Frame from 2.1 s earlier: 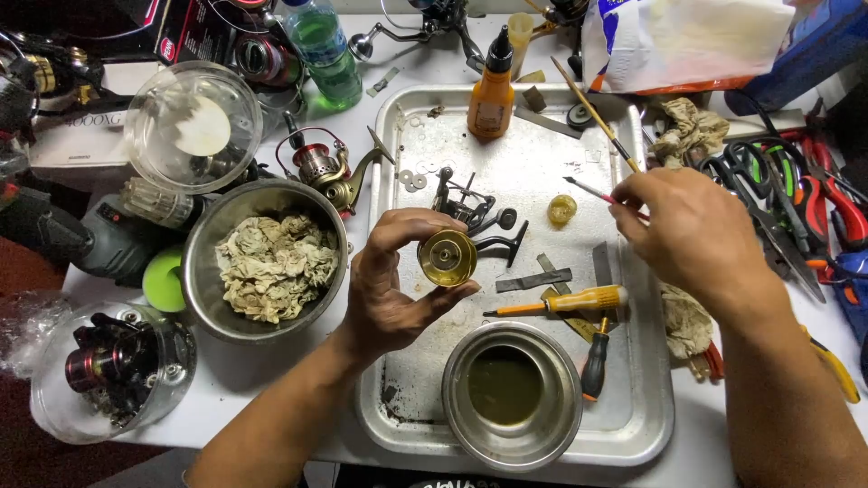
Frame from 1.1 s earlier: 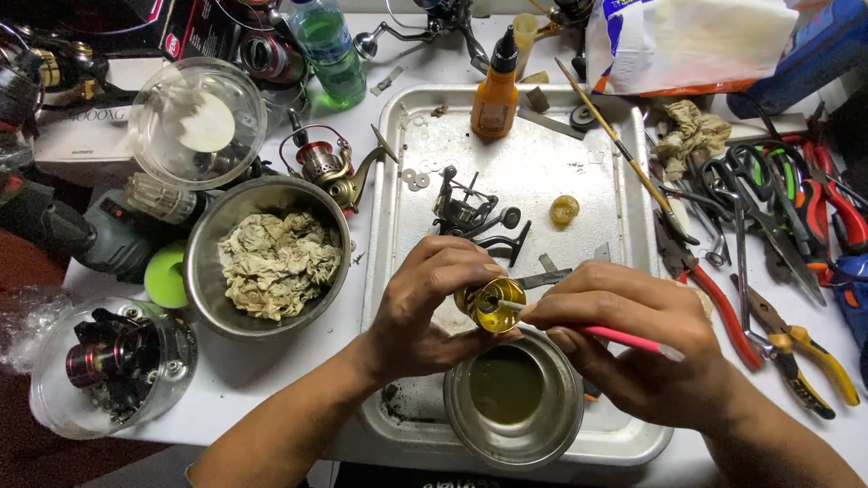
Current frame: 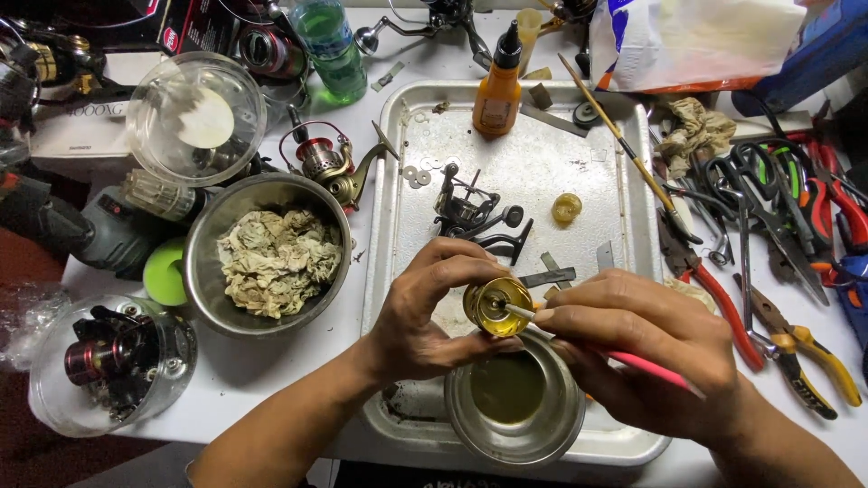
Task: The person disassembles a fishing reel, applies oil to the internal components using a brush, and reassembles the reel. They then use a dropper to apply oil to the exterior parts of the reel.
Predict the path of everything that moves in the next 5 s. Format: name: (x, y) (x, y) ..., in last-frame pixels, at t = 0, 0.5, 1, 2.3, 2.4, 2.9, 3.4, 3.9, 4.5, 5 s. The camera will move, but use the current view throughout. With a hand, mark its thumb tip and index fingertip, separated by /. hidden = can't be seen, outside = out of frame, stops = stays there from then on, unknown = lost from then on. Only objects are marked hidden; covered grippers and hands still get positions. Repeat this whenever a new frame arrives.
gold reel spool: (500, 305) (501, 305) (503, 308) (434, 230) (443, 235) (457, 252) (460, 256) (475, 269) (547, 237) (605, 154)
small red-handled brush: (608, 351) (614, 326) (586, 327) (629, 188) (623, 192) (623, 207) (626, 217) (667, 231) stops
left hand: (516, 348)/(499, 272) (513, 346)/(496, 272) (520, 345)/(503, 278) (460, 258)/(424, 200) (467, 261)/(431, 208) (481, 278)/(446, 226) (480, 283)/(448, 229) (493, 306)/(467, 236) (532, 285)/(544, 194) (481, 247)/(423, 173)
right hand: (556, 351)/(545, 316) (570, 329)/(556, 307) (543, 327)/(534, 309) (637, 202)/(623, 182) (629, 201)/(627, 191) (617, 214)/(629, 206) (616, 225)/(626, 201) (603, 217)/(615, 179) (589, 270)/(559, 207) (639, 182)/(613, 140)

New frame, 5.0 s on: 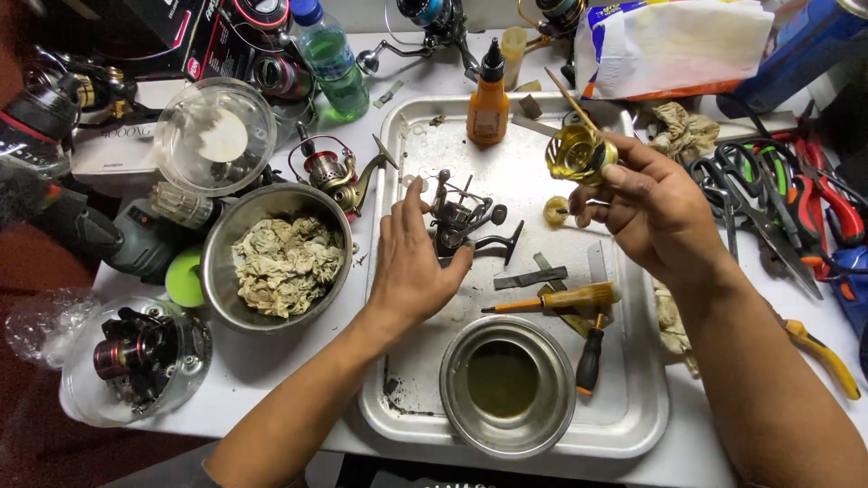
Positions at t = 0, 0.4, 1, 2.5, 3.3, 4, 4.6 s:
gold reel spool: (579, 153) (570, 215) (579, 217) (537, 232) (513, 250) (500, 238) (496, 232)
black fishing reel body with crank handle: (461, 221) (464, 217) (449, 215) (426, 224) (451, 231) (438, 218) (439, 207)
left hand: (473, 245)/(417, 178) (480, 238)/(437, 188) (478, 290)/(447, 217) (476, 282)/(460, 220) (476, 285)/(468, 224) (463, 263)/(461, 212) (458, 257)/(457, 209)
right hand: (609, 177)/(588, 140) (604, 226)/(560, 184) (614, 223)/(569, 185) (562, 249)/(533, 204) (532, 255)/(525, 229) (534, 280)/(519, 206) (552, 278)/(548, 170)

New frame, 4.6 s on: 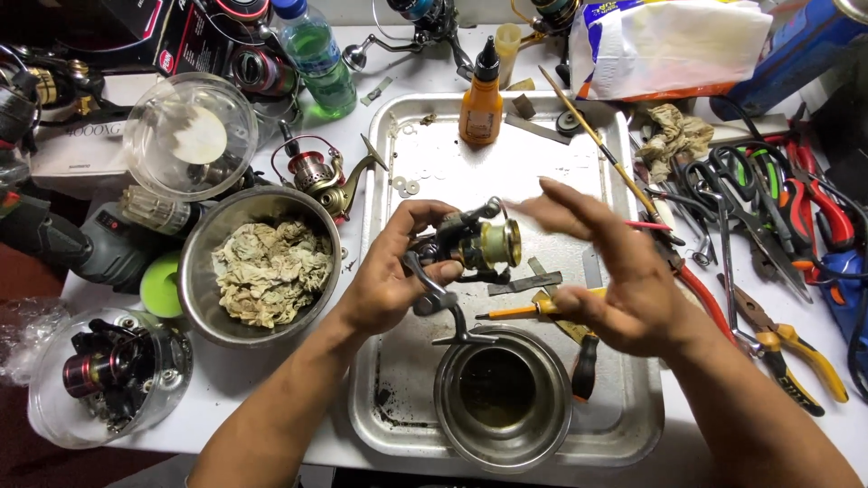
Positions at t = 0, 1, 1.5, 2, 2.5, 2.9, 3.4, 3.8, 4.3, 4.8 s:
gold reel spool: (494, 244) (493, 242) (466, 226) (477, 280) (459, 303) (466, 301) (498, 292) (507, 267) (563, 211) (509, 233)
black fishing reel body with crank handle: (446, 247) (446, 242) (426, 239) (449, 274) (429, 282) (432, 283) (457, 281) (455, 260) (455, 255) (447, 250)
left hand: (454, 272)/(452, 219) (451, 266)/(451, 212) (426, 250)/(425, 198) (440, 291)/(487, 239) (433, 294)/(482, 254) (426, 271)/(476, 257) (455, 272)/(489, 250) (462, 269)/(473, 233) (465, 266)/(461, 230) (434, 221)/(457, 220)
right hand: (555, 297)/(551, 183) (556, 293)/(557, 182) (555, 302)/(557, 191) (507, 328)/(503, 236) (497, 340)/(486, 268) (496, 337)/(483, 271) (484, 337)/(511, 268) (497, 294)/(511, 237) (583, 220)/(572, 186) (513, 247)/(509, 207)

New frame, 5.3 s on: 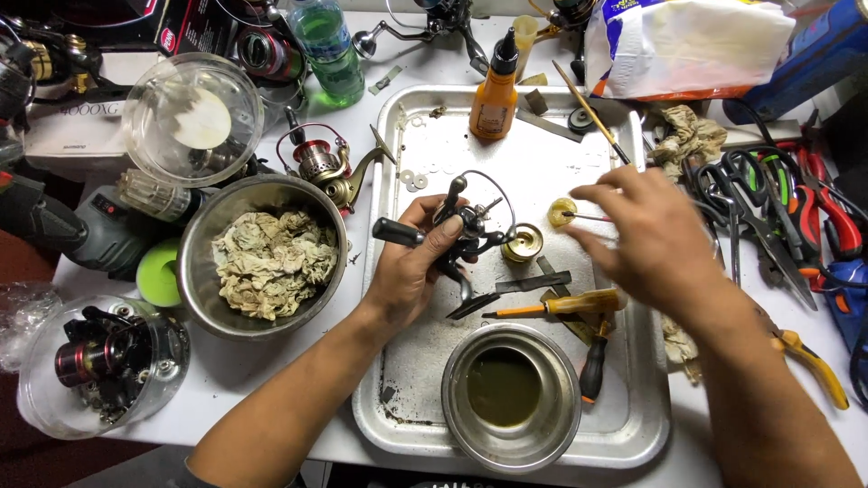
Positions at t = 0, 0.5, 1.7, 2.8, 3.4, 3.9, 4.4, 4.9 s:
small red-handled brush: (599, 218) (613, 206) (610, 188) (643, 177) (608, 266) (605, 272) (615, 269) (625, 253)
black fishing reel body with crank handle: (462, 235) (466, 225) (468, 222) (476, 234) (486, 247) (489, 245) (481, 254) (483, 253)
left hand: (458, 222)/(461, 205) (458, 225)/(459, 196) (475, 236)/(459, 201) (474, 240)/(462, 211) (475, 251)/(473, 226) (477, 248)/(487, 226) (468, 236)/(495, 230) (467, 245)/(494, 230)
right hand: (563, 235)/(575, 193) (615, 218)/(620, 208) (592, 189)/(585, 187) (624, 179)/(617, 176) (569, 251)/(560, 234) (569, 257)/(558, 242) (580, 256)/(569, 239) (586, 253)/(574, 239)

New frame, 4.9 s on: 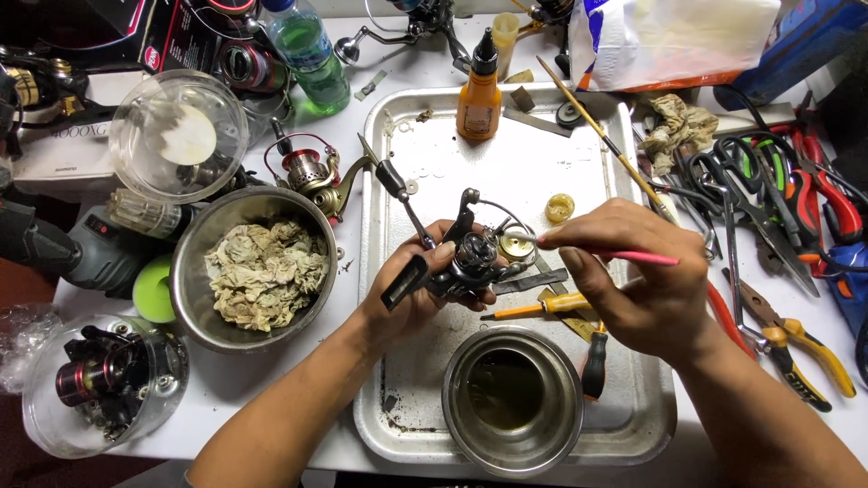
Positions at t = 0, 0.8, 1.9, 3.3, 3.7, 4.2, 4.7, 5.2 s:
gold reel spool: (515, 243) (515, 243) (515, 243) (515, 243) (515, 243) (512, 242) (542, 219) (515, 241)
small red-handled brush: (599, 252) (581, 290) (591, 277) (602, 215) (606, 221) (630, 229) stops
black fishing reel body with crank handle: (467, 256) (473, 256) (454, 255) (438, 224) (440, 227) (443, 239) (453, 252) (447, 260)
left hand: (449, 249)/(478, 232) (464, 277)/(456, 242) (475, 268)/(474, 265) (428, 231)/(425, 200) (430, 234)/(426, 200) (426, 232)/(432, 202) (453, 260)/(451, 231) (461, 269)/(448, 237)
right hand: (562, 253)/(550, 239) (567, 273)/(560, 255) (590, 261)/(579, 248) (608, 223)/(624, 211) (601, 233)/(610, 194) (509, 259)/(511, 217) (569, 231)/(552, 190) (546, 262)/(526, 211)

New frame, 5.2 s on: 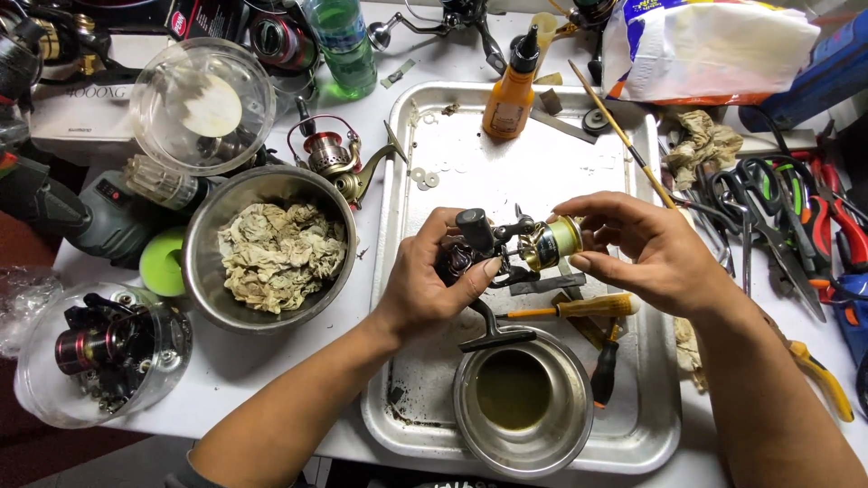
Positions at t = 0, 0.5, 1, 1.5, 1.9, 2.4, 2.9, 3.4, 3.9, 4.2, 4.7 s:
gold reel spool: (553, 243) (549, 247) (536, 261) (527, 243) (525, 240) (410, 185) (327, 186) (377, 223) (402, 241) (410, 229) (455, 266)
black fishing reel body with crank handle: (479, 256) (477, 255) (484, 262) (479, 245) (476, 239) (392, 222) (320, 228) (368, 249) (390, 259) (394, 249) (419, 263)
small grey washer: (431, 179) (431, 179) (431, 179) (431, 179) (431, 179) (431, 179) (431, 179) (456, 174) (482, 169) (490, 175) (492, 252)
left hand: (494, 267)/(480, 234) (493, 270)/(483, 230) (513, 295)/(505, 233) (492, 259)/(491, 220) (485, 250)/(488, 212) (369, 204)/(406, 157) (287, 216)/(336, 176) (351, 220)/(391, 174) (352, 217)/(419, 198) (369, 210)/(421, 193) (416, 243)/(447, 230)
right hand: (577, 267)/(559, 214) (569, 270)/(552, 218) (552, 247)/(548, 242) (567, 293)/(566, 252) (583, 313)/(584, 189) (574, 236)/(573, 193) (490, 202)/(487, 184) (435, 175)/(428, 167) (488, 169)/(487, 160) (494, 177)/(500, 170) (501, 254)/(500, 252)

